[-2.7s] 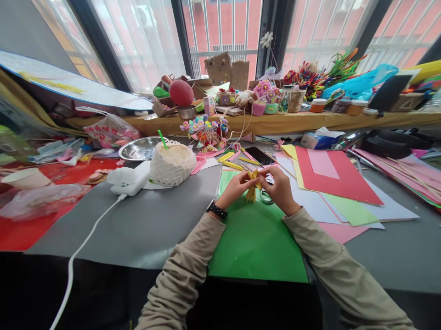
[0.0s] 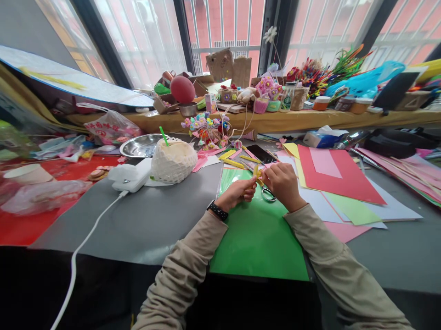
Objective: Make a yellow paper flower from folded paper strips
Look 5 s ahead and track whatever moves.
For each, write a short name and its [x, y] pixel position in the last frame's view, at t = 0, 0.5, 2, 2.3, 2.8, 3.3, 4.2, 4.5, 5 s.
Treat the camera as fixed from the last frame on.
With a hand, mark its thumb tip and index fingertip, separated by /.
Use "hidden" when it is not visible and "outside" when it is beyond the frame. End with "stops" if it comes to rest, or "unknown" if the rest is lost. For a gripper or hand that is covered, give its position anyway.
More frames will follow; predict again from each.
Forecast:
yellow folded paper flower: [256, 175] [252, 177] [250, 175] [251, 175] [250, 175] [246, 172] [256, 168] [248, 173] [254, 178]
left hand: [259, 176]/[253, 188] [255, 172]/[254, 185] [254, 170]/[251, 184] [253, 170]/[251, 184] [253, 170]/[250, 184] [247, 168]/[248, 181] [248, 168]/[252, 172] [257, 179]/[251, 170] [260, 186]/[244, 161]
right hand: [263, 173]/[265, 179] [260, 175]/[263, 180] [259, 176]/[261, 181] [258, 178]/[261, 183] [257, 179]/[259, 184] [258, 179]/[261, 183] [267, 168]/[265, 171] [256, 178]/[257, 180] [257, 180]/[260, 178]

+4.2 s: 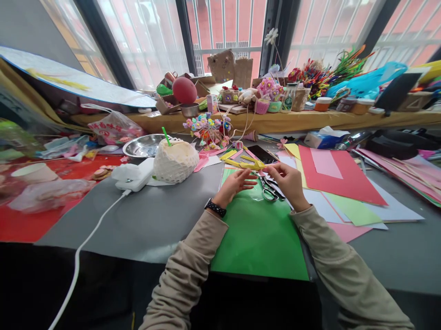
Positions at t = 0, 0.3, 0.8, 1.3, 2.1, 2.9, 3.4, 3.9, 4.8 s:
yellow folded paper flower: [256, 168] [249, 173] [255, 178] stops
left hand: [249, 168]/[253, 172] [257, 179]/[252, 170] [260, 186]/[245, 161] [261, 185]/[255, 179] [260, 186]/[250, 184] [259, 184]/[251, 184] [261, 191]/[256, 185] [257, 185]/[253, 185] [258, 184]/[258, 176]
right hand: [267, 168]/[266, 171] [256, 178]/[258, 180] [258, 180]/[261, 179] [260, 181]/[263, 180] [262, 180]/[266, 181] [261, 187]/[263, 184] [261, 188]/[264, 188] [262, 186]/[266, 186] [261, 180]/[265, 180]

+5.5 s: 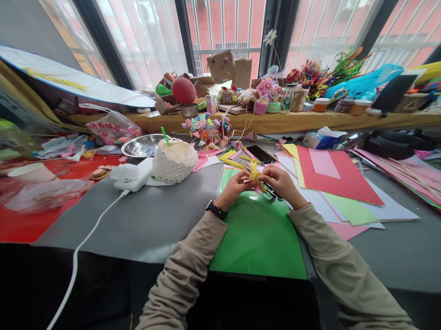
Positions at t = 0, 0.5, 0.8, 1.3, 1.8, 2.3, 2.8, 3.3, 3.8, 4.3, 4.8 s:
yellow folded paper flower: [255, 176] [238, 164] [242, 166] [243, 168] [247, 176] [248, 181] [249, 181] [249, 181] [250, 182] stops
thin wooden skewer: hidden hidden hidden hidden [253, 153] [247, 168] [252, 174] [251, 175] [251, 177] stops
left hand: [259, 184]/[252, 179] [243, 170]/[236, 168] [247, 172]/[240, 171] [248, 173]/[242, 171] [251, 181]/[244, 177] [247, 177]/[240, 169] [245, 173]/[240, 170] [244, 176]/[238, 171] [246, 178]/[246, 178] [248, 178]/[249, 179] [251, 179]/[251, 180]
right hand: [258, 177]/[262, 181] [286, 170]/[285, 169] [289, 171]/[288, 168] [288, 169]/[288, 169] [271, 165]/[266, 166] [264, 174]/[261, 173] [255, 176]/[253, 176] [254, 178]/[250, 178] [254, 179]/[251, 179] stops

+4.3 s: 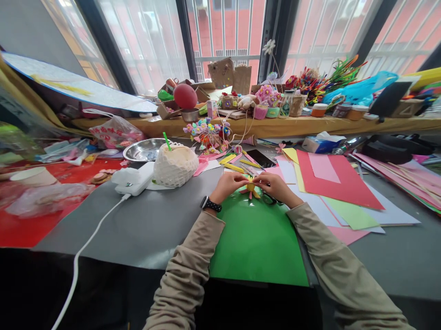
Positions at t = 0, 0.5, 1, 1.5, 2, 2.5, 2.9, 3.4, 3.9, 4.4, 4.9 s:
yellow folded paper flower: [250, 188] [251, 189] [251, 188] [252, 183] [253, 179] [253, 179] [255, 177] [256, 178] [252, 177] [256, 176] [255, 182]
thin wooden skewer: [252, 182] [253, 182] [253, 182] [253, 181] [253, 179] [254, 178] [258, 176] [280, 182] [252, 175] [251, 173] [255, 179]
left hand: [248, 182]/[249, 183] [251, 183]/[252, 184] [251, 183]/[250, 183] [250, 183]/[250, 183] [252, 181]/[254, 180] [253, 180]/[253, 179] [250, 172]/[245, 169] [255, 175]/[255, 181] [255, 175]/[252, 176] [255, 178]/[251, 169] [254, 182]/[252, 175]
right hand: [255, 184]/[251, 184] [254, 184]/[252, 185] [253, 184]/[252, 185] [254, 183]/[253, 185] [256, 181]/[255, 182] [256, 180]/[256, 182] [259, 178]/[258, 179] [257, 180]/[254, 181] [256, 179]/[255, 179] [258, 175]/[260, 177] [257, 180]/[258, 181]

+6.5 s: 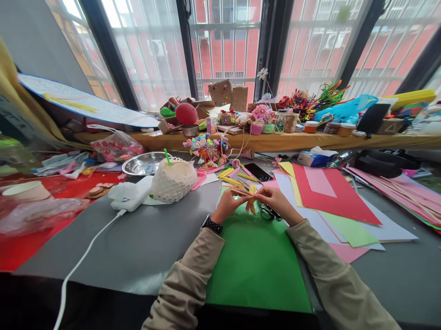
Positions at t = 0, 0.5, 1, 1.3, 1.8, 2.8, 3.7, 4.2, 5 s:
thin wooden skewer: [250, 195] [249, 193] [245, 193] [247, 192] [251, 195] [251, 196] [254, 193] [277, 196] [274, 200]
left hand: [253, 198]/[253, 196] [253, 198]/[253, 196] [246, 190]/[248, 192] [248, 193]/[252, 195] [249, 195]/[251, 195] [249, 194]/[250, 192] [236, 182]/[240, 185] [251, 199]/[252, 197] [249, 197]/[248, 197]

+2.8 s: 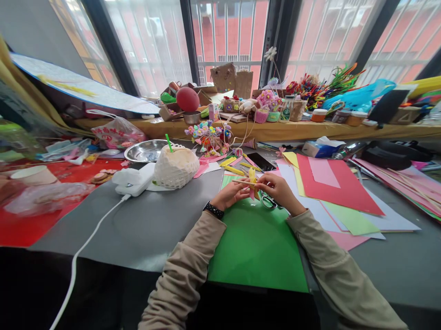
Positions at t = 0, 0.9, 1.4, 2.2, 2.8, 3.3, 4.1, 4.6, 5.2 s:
thin wooden skewer: [254, 184] [256, 182] [280, 185] [276, 188] stops
left hand: [251, 183]/[253, 181] [238, 170]/[242, 173] [253, 187]/[254, 185] [251, 186]/[250, 185] stops

